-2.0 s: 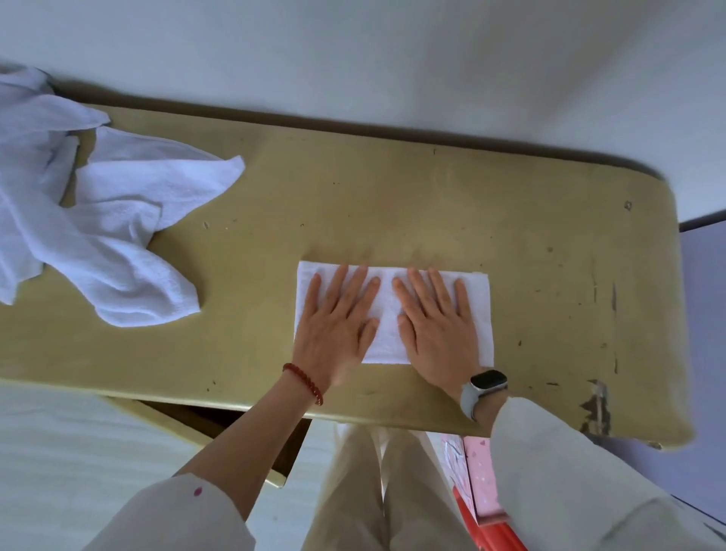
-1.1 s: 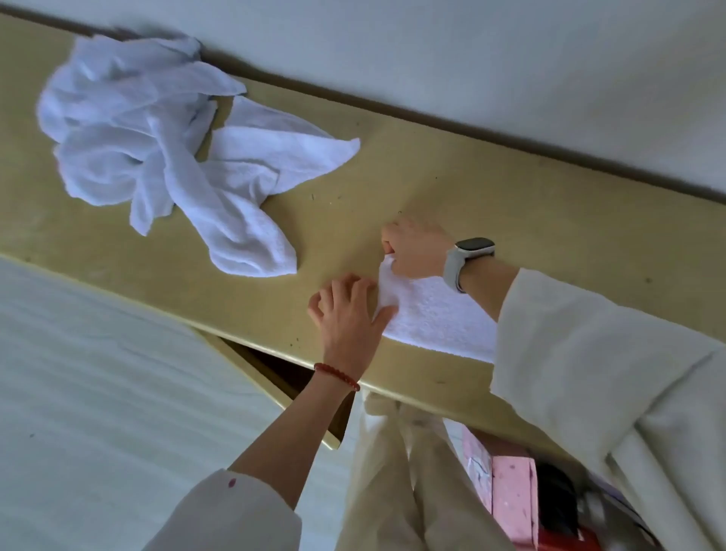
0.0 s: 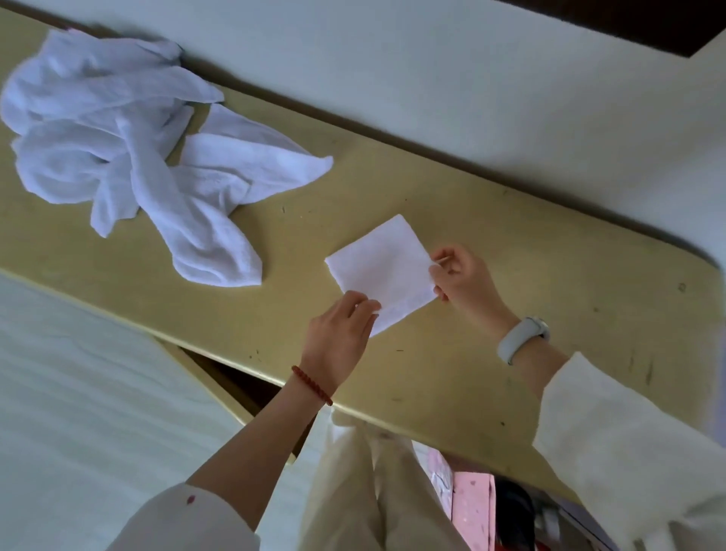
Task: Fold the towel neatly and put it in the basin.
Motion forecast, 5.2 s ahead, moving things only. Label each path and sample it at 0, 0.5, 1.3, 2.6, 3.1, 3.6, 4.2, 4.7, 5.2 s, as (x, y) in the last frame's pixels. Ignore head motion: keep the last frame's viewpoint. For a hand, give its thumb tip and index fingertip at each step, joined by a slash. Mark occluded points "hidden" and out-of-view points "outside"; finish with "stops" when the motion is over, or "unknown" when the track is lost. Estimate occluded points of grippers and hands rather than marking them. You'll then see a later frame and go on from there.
small white towel: (383, 273) (383, 275) (387, 272) (400, 286) (399, 283) (404, 288) (425, 212) (350, 258) (6, 443)
left hand: (369, 312)/(374, 311) (370, 333)/(376, 325) (339, 332)/(364, 321) (361, 275)/(376, 248) (391, 281)/(388, 244) (370, 259)/(369, 218) (420, 198)/(421, 186) (276, 223)/(330, 247) outside
right hand: (433, 267)/(431, 261) (434, 286)/(431, 278) (434, 298)/(435, 296) (424, 276)/(422, 240) (404, 293)/(420, 265) (445, 273)/(452, 269) (459, 243)/(434, 257) (377, 232)/(365, 210) (81, 345)/(85, 370)

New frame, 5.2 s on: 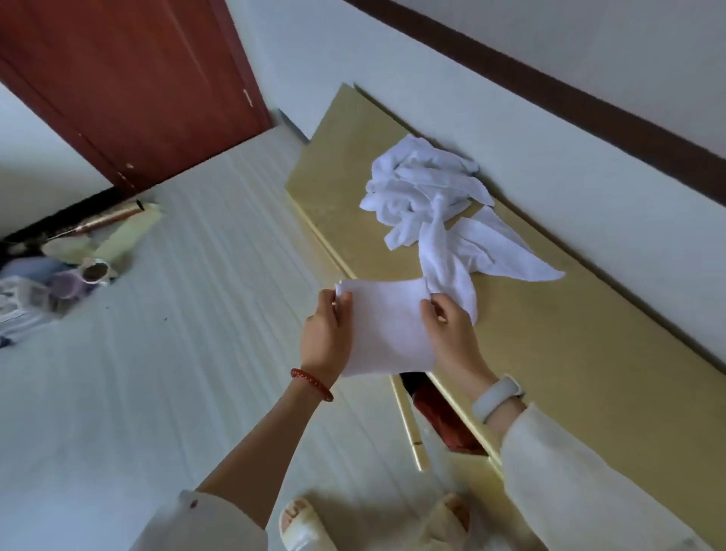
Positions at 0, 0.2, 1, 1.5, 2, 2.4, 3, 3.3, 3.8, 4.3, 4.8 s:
small white towel: (386, 326) (211, 321) outside outside outside outside outside outside outside stops
left hand: (342, 290)/(341, 308) (161, 300)/(163, 302) outside outside outside outside outside outside outside outside outside
right hand: (422, 301)/(420, 315) (250, 287)/(254, 287) outside outside outside outside outside outside outside outside outside

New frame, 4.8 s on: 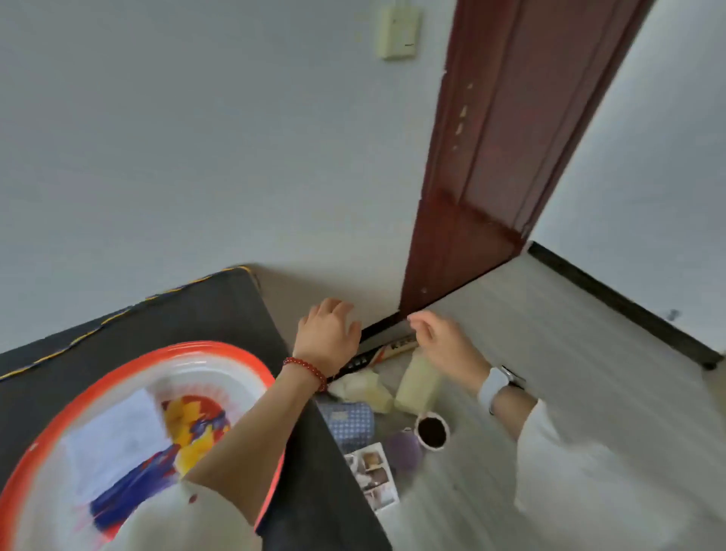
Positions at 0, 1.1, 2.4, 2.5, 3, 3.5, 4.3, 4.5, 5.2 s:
left hand: (355, 319)/(351, 303) outside outside outside outside outside outside outside outside
right hand: (416, 322)/(407, 316) outside outside outside outside outside outside outside outside

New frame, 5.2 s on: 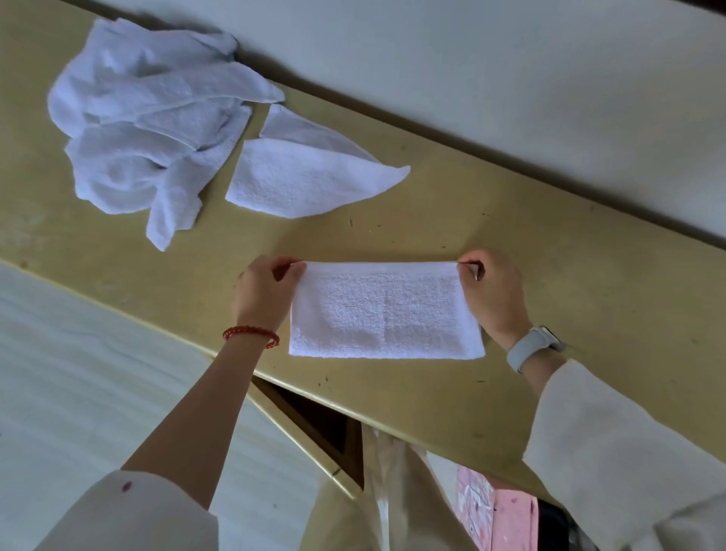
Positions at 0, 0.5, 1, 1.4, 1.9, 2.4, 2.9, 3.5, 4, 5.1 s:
small white towel: (386, 310) (386, 310) (383, 311) (390, 310) (368, 310) (351, 324) (353, 329) (348, 308) (329, 297) (350, 306)
left hand: (298, 261)/(298, 259) (297, 264)/(300, 256) (356, 309)/(357, 280) (336, 310)/(327, 274) (278, 295)/(284, 269) (253, 285)/(246, 279) (255, 285)/(248, 271) (267, 274)/(261, 268) (267, 270)/(264, 261) (342, 366)/(339, 365)
right hand: (468, 263)/(459, 266) (473, 261)/(467, 261) (397, 303)/(390, 272) (441, 293)/(439, 262) (427, 313)/(423, 282) (342, 250)/(339, 238) (300, 236)/(308, 239) (301, 208)/(299, 211) (338, 207)/(332, 214) (408, 318)/(394, 321)

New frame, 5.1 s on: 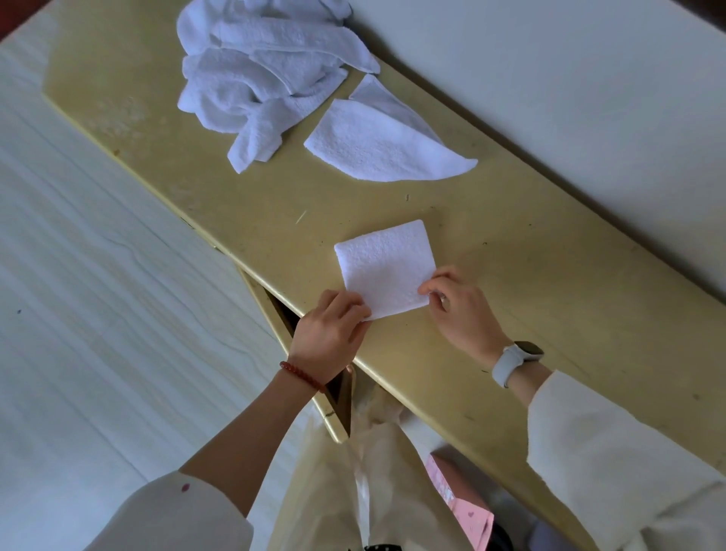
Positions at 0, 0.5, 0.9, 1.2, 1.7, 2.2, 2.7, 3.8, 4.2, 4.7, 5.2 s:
small white towel: (386, 269) (386, 272) (386, 271) (383, 270) (377, 272) (390, 269) (411, 275) (133, 258) outside outside outside
left hand: (364, 319)/(363, 316) (325, 279)/(329, 273) (331, 267)/(332, 259) (340, 266)/(345, 247) (362, 281)/(341, 245) (356, 291)/(358, 261) (407, 301)/(416, 284) outside/(52, 227) outside outside outside
right hand: (436, 295)/(422, 293) (375, 279)/(370, 245) (368, 282)/(366, 251) (387, 267)/(381, 228) (387, 261)/(387, 233) (402, 316)/(388, 296) (460, 262)/(448, 238) (119, 199)/(91, 190) outside outside outside

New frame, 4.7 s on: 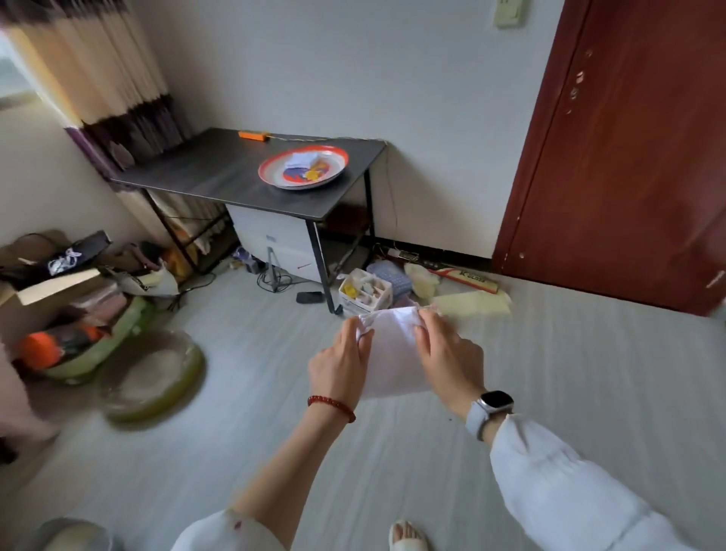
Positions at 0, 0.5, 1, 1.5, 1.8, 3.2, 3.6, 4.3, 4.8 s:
small white towel: (392, 352) (280, 240) (288, 173) (298, 160) (304, 162) (312, 177) (312, 177) hidden hidden
left hand: (366, 327)/(355, 321) (260, 224)/(255, 221) (269, 150)/(267, 152) (283, 139)/(282, 141) (290, 140)/(289, 142) (298, 160)/(301, 154) (301, 144)/(303, 136) (499, 181)/(520, 183) outside
right hand: (416, 329)/(419, 317) (288, 225)/(286, 216) (292, 150)/(294, 148) (301, 137)/(302, 136) (309, 139)/(311, 139) (306, 160)/(309, 153) (315, 140)/(318, 137) (503, 220)/(514, 222) outside

